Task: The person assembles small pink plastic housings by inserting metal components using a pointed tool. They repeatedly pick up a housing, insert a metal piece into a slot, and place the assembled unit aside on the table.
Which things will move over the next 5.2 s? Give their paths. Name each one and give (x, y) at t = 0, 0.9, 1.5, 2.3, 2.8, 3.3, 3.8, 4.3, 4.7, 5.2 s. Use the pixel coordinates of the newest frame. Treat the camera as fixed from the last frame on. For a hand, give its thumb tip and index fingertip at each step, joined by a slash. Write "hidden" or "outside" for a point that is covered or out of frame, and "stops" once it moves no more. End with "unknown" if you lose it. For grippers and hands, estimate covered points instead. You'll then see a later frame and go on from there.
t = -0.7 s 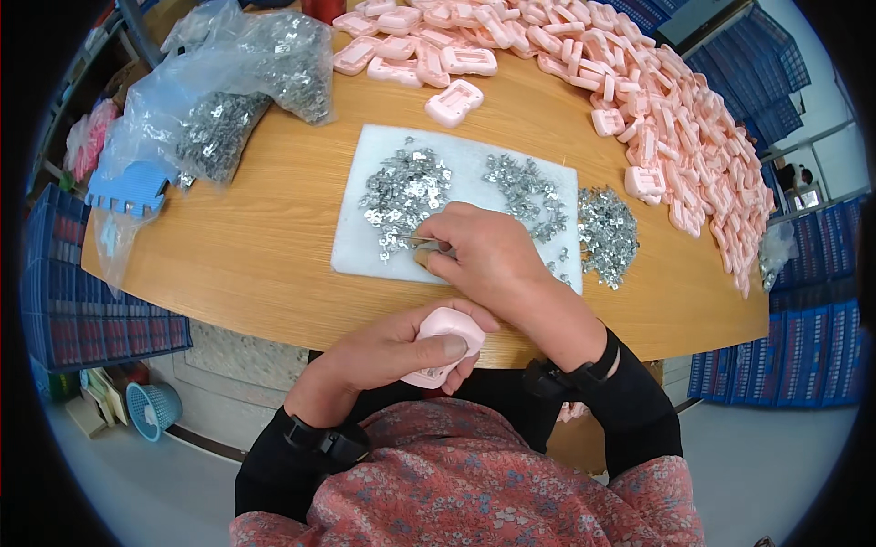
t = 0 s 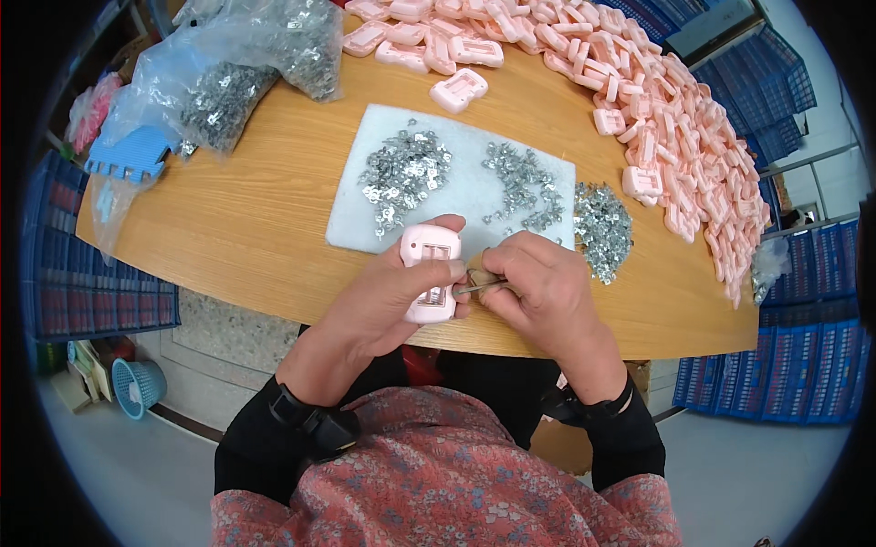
pink plastic housing: (430, 273) (439, 289) (446, 291) (469, 317) (419, 298) (422, 319) (420, 291) (450, 292) (425, 304) (419, 292)
pointed metal tool: (482, 286) (481, 259) (527, 285) (527, 267) (510, 279) (500, 281) (603, 253) (572, 189) (573, 170) (548, 135)
left hand: (457, 263)/(457, 228) (426, 229)/(477, 249) (429, 233)/(477, 248) (467, 296)/(475, 264) (426, 265)/(462, 270) (439, 292)/(464, 317) (427, 262)/(462, 239) (453, 274)/(465, 237) (441, 311)/(462, 266) (440, 287)/(461, 264)
right hand: (491, 284)/(488, 264) (481, 281)/(483, 264) (502, 279)/(502, 250) (487, 286)/(480, 282) (478, 295)/(483, 273) (478, 299)/(481, 288) (585, 249)/(568, 245) (568, 195)/(569, 183) (566, 177)/(568, 167) (537, 153)/(539, 156)

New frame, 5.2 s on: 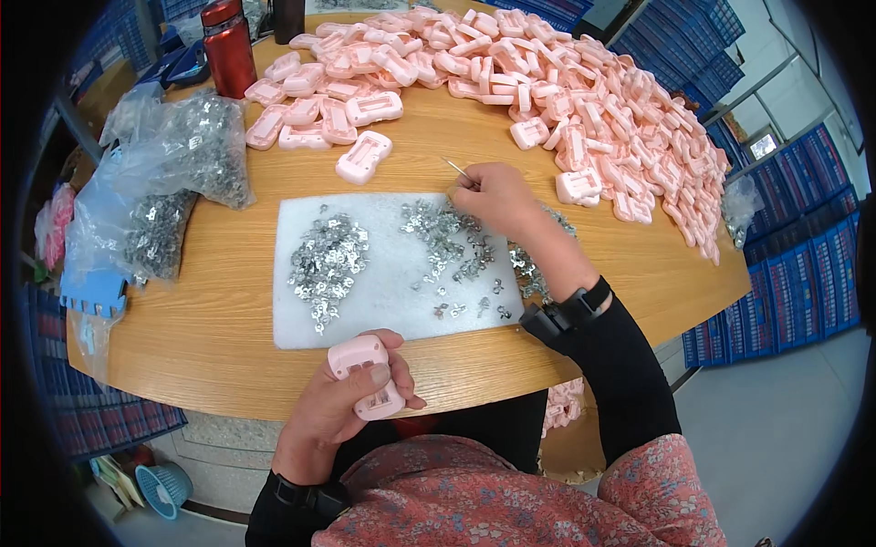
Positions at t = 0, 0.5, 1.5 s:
pink plastic housing: (365, 376) (366, 376) (386, 346)
pointed metal tool: (464, 174) (463, 174) (457, 311)
left hand: (382, 368)/(399, 340) (384, 367)/(401, 338) (417, 346)/(411, 311)
right hand: (456, 197)/(462, 197) (450, 201)/(460, 203) (443, 342)/(446, 339)

